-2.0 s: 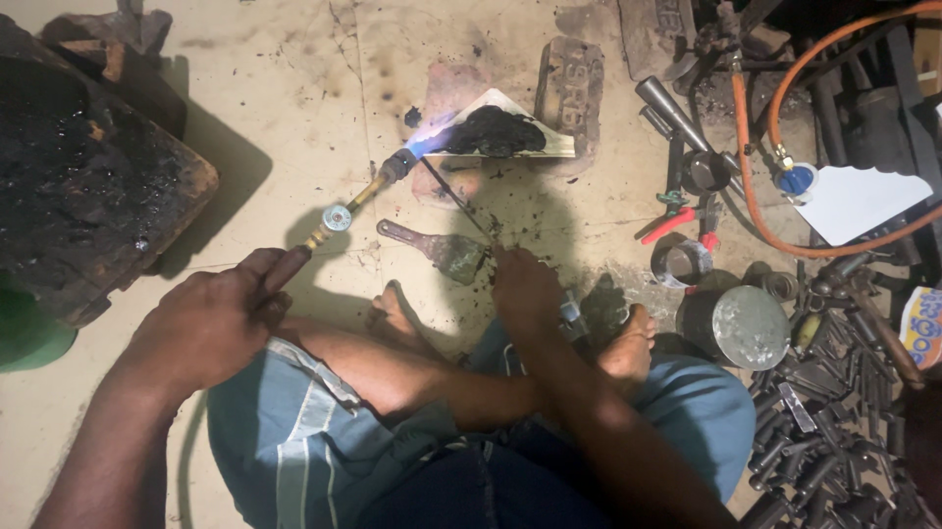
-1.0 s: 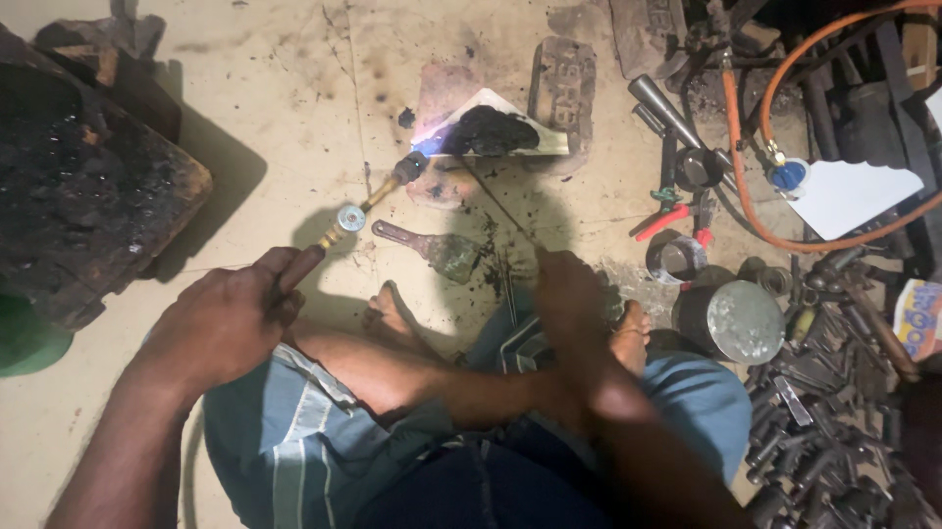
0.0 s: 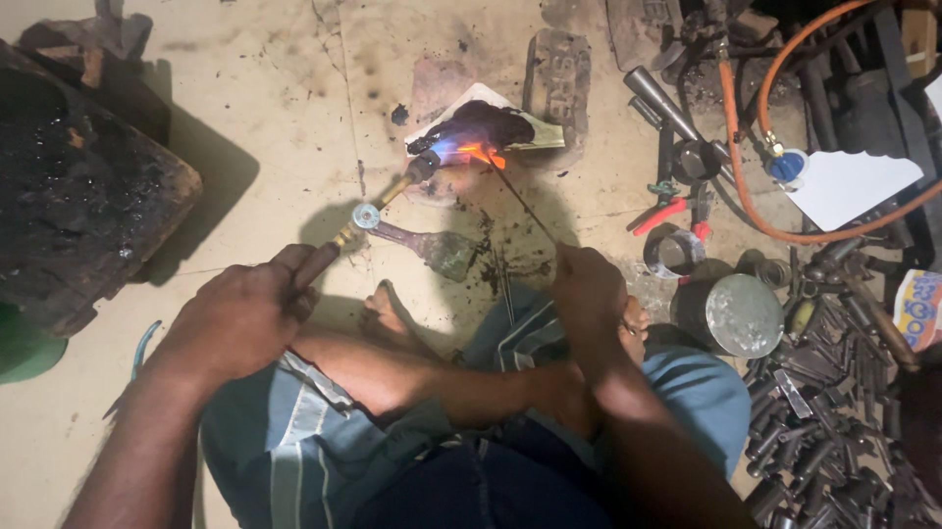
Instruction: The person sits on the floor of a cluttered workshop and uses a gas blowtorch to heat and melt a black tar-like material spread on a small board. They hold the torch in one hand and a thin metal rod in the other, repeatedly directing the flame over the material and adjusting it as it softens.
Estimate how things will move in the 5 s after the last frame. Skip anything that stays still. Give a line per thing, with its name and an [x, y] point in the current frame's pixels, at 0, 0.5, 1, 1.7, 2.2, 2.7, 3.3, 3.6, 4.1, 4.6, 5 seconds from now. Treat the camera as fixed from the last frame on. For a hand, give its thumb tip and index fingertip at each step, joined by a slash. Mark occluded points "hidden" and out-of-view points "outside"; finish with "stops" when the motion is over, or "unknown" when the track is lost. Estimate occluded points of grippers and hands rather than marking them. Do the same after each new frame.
brass gas blowtorch: [364, 219] [313, 197] [318, 204] [316, 207] [321, 208] [325, 210] [318, 207] stops
thin metal rod: [525, 204] [501, 193] [474, 193] [441, 198] [471, 197] [453, 194] [483, 192] [462, 189] [492, 189] [456, 191] [454, 186]
left hand: [309, 296]/[321, 255] [279, 283]/[282, 240] [283, 286]/[281, 249] [282, 288]/[279, 253] [283, 292]/[286, 251] [285, 292]/[288, 251] [274, 290]/[281, 252] [276, 291]/[289, 246] [271, 291]/[278, 253] stops
right hand: [563, 258]/[560, 257] [533, 243]/[529, 230] [504, 257]/[501, 240] [485, 263]/[480, 250] [511, 260]/[509, 244] [489, 260]/[488, 238] [522, 253]/[517, 237] [497, 253]/[495, 238] [528, 248]/[522, 233] [497, 251]/[492, 232] [496, 243]/[491, 230]

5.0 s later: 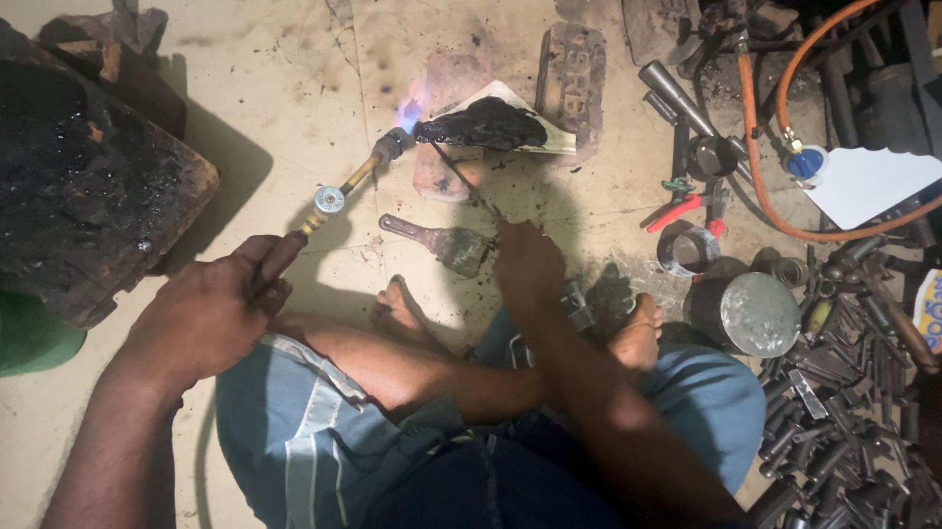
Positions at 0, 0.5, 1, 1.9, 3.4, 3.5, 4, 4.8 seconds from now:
brass gas blowtorch: [328, 203] [333, 205] [345, 215] [363, 210] [413, 164] [408, 164] [416, 181] [430, 197]
thin metal rod: [465, 182] [465, 181] [466, 187] [529, 188] [538, 175] [540, 174] [545, 191] [571, 201]
left hand: [286, 285]/[291, 249] [286, 287]/[302, 243] [293, 296]/[310, 256] [310, 288]/[326, 248] [369, 235]/[379, 193] [365, 235]/[379, 192] [368, 249]/[374, 216] [377, 263]/[382, 230]
right hand: [507, 239]/[502, 226] [507, 244]/[502, 227] [506, 246]/[502, 235] [561, 245]/[554, 227] [569, 222]/[560, 205] [572, 212]/[564, 205] [586, 240]/[579, 228] [621, 250]/[619, 243]

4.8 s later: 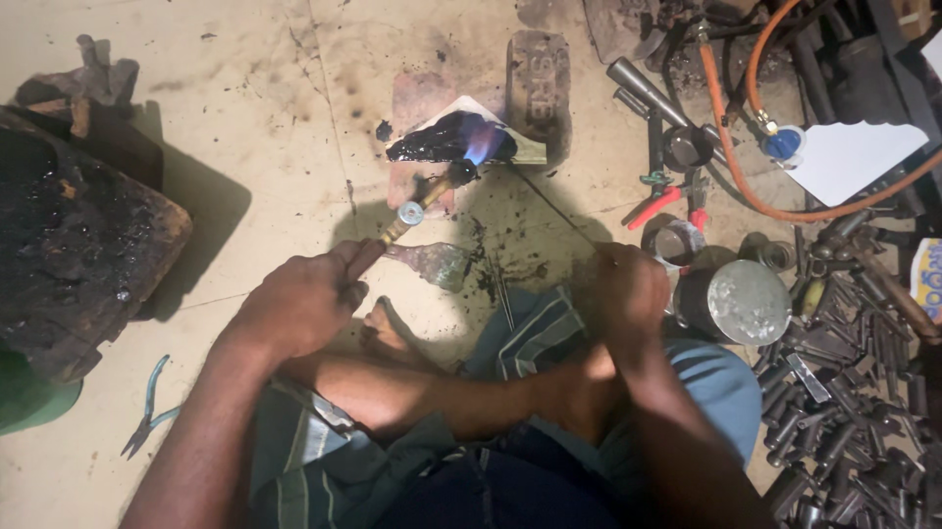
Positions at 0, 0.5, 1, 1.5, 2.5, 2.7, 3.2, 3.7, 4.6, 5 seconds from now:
brass gas blowtorch: [408, 216] [389, 214] [387, 218] [327, 218] [340, 217] [351, 214] [367, 203] [395, 186] [387, 191] [381, 191]
thin metal rod: [552, 204] [521, 211] [508, 205] [471, 197] [510, 183] [525, 181] [529, 180] [536, 186] [519, 181] [534, 187]
left hand: [360, 286]/[364, 253] [346, 285]/[348, 248] [345, 290]/[350, 255] [293, 297]/[300, 257] [305, 295]/[315, 252] [314, 292]/[326, 250] [330, 281]/[340, 237] [355, 263]/[357, 225] [347, 270]/[357, 226] [345, 269]/[348, 232]
right hand: [606, 249]/[604, 242] [570, 262]/[570, 263] [551, 260]/[547, 246] [518, 256]/[512, 243] [540, 223]/[539, 217] [547, 214]/[549, 207] [553, 216]/[551, 207] [556, 215]/[556, 204] [543, 217]/[540, 215] [555, 218]/[554, 215]

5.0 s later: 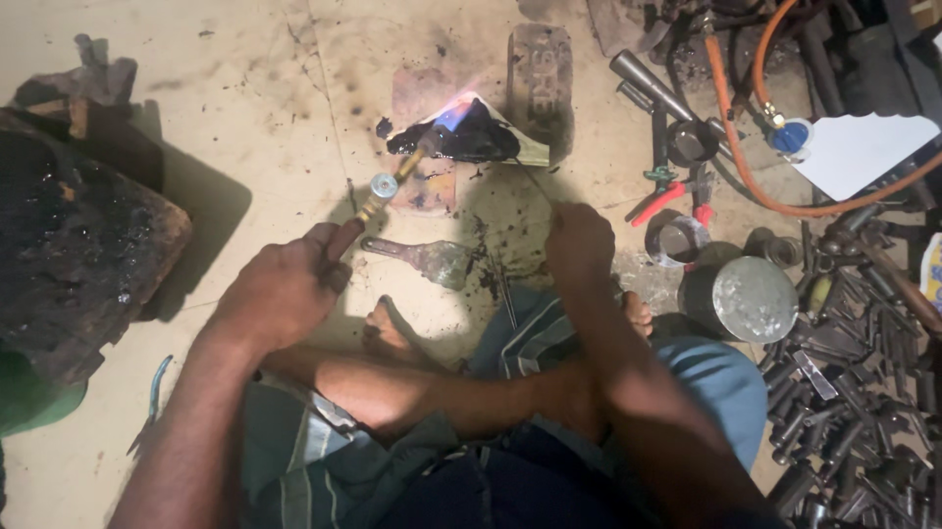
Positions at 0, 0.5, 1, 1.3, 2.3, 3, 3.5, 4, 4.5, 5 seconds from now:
brass gas blowtorch: [381, 190] [402, 197] [391, 196] [386, 196] [382, 195] [376, 196] [380, 199] [386, 209] [399, 220] [384, 216]
thin metal rod: [536, 184] [536, 195] [547, 175] [545, 175] [541, 184] [538, 165] [556, 182] [543, 181] [556, 184] [529, 187]
left hand: [346, 269]/[349, 231] [359, 272]/[358, 241] [349, 273]/[361, 227] [347, 273]/[357, 228] [343, 274]/[356, 226] [339, 276]/[350, 228] [337, 278]/[353, 233] [345, 284]/[357, 243] [350, 295]/[352, 265] [336, 293]/[348, 254]
right hand: [558, 215]/[557, 212] [568, 233]/[565, 228] [587, 211]/[579, 207] [583, 213]/[574, 201] [584, 232]/[571, 215] [571, 200]/[564, 193] [595, 216]/[588, 214] [580, 216]/[573, 206] [604, 236]/[600, 233] [556, 225]/[554, 217]

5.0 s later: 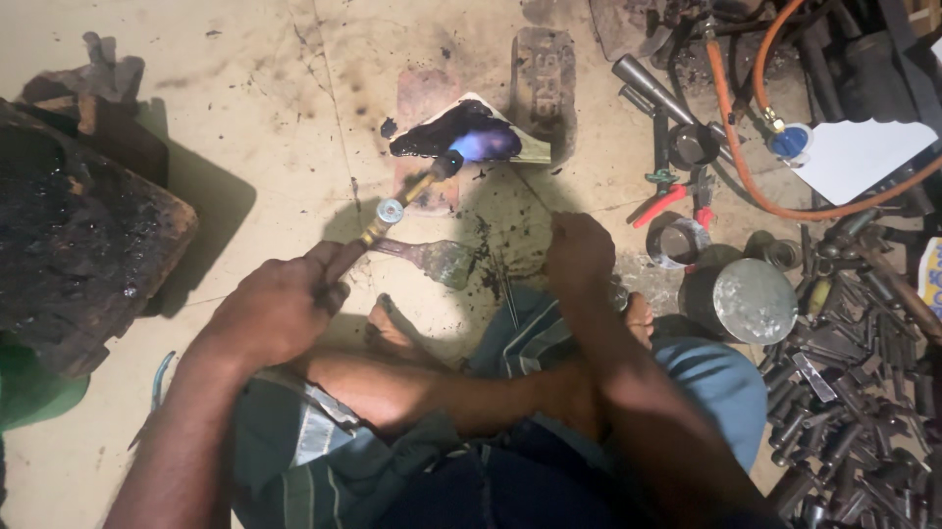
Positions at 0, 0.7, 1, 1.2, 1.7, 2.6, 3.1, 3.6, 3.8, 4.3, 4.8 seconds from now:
brass gas blowtorch: [389, 215] [385, 209] [383, 208] [388, 210] [390, 208] [373, 209] [323, 178] [326, 182] [328, 185] [329, 188] [355, 205]
thin metal rod: [531, 188] [525, 177] [538, 180] [542, 181] [546, 179] [547, 186] [545, 175] [544, 181] [542, 182] [527, 183] [529, 181]
left hand: [340, 290]/[352, 252] [343, 285]/[349, 247] [341, 284]/[350, 247] [343, 285]/[347, 252] [348, 286]/[357, 246] [333, 287]/[346, 241] [303, 269]/[299, 218] [304, 273]/[301, 224] [305, 274]/[301, 226] [307, 277]/[306, 230] [320, 289]/[328, 241]
right hand: [557, 226]/[556, 218] [548, 211]/[546, 206] [565, 214]/[559, 212] [566, 212]/[565, 207] [577, 219]/[575, 210] [577, 222]/[570, 218] [579, 206]/[573, 201] [580, 210]/[574, 207] [583, 212]/[574, 203] [581, 216]/[571, 210] [567, 212]/[560, 206]

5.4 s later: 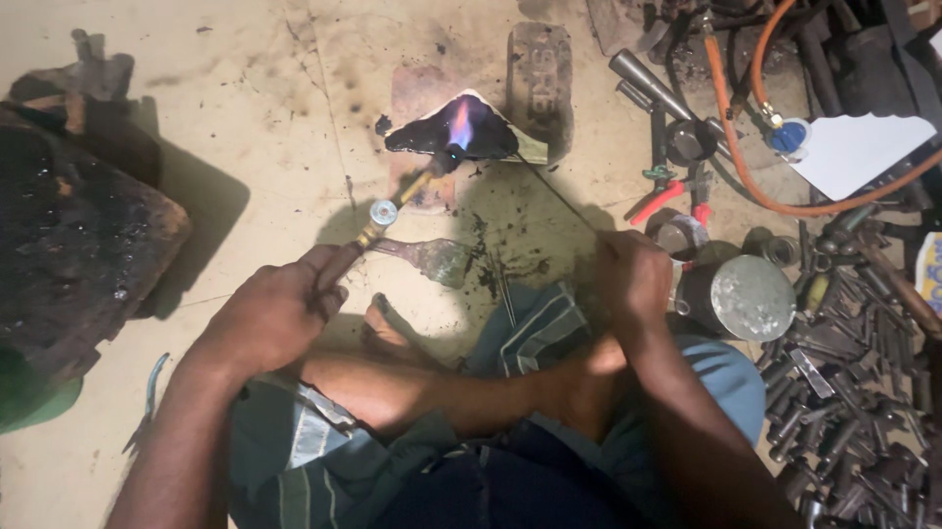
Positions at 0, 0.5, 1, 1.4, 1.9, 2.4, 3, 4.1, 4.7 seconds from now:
brass gas blowtorch: [381, 216] [394, 230] [409, 233] [400, 232] [405, 231] [391, 232] [396, 237] [414, 237] [349, 237]
thin metal rod: [561, 197] [555, 203] [548, 171] [562, 198] [537, 198] [551, 199] [567, 196] [587, 186] [458, 205]
left hand: [342, 296]/[348, 257] [341, 307]/[355, 263] [346, 317]/[362, 273] [336, 311]/[356, 270] [350, 308]/[360, 267] [341, 303]/[352, 263] [330, 314]/[353, 266] [353, 315]/[364, 275] [310, 309]/[316, 266]
right hand: [607, 242]/[603, 236] [602, 246]/[599, 237] [589, 212]/[592, 200] [615, 237]/[606, 231] [577, 234]/[575, 225] [596, 240]/[598, 234] [613, 236]/[615, 229] [654, 231]/[648, 221] [472, 258]/[478, 245]

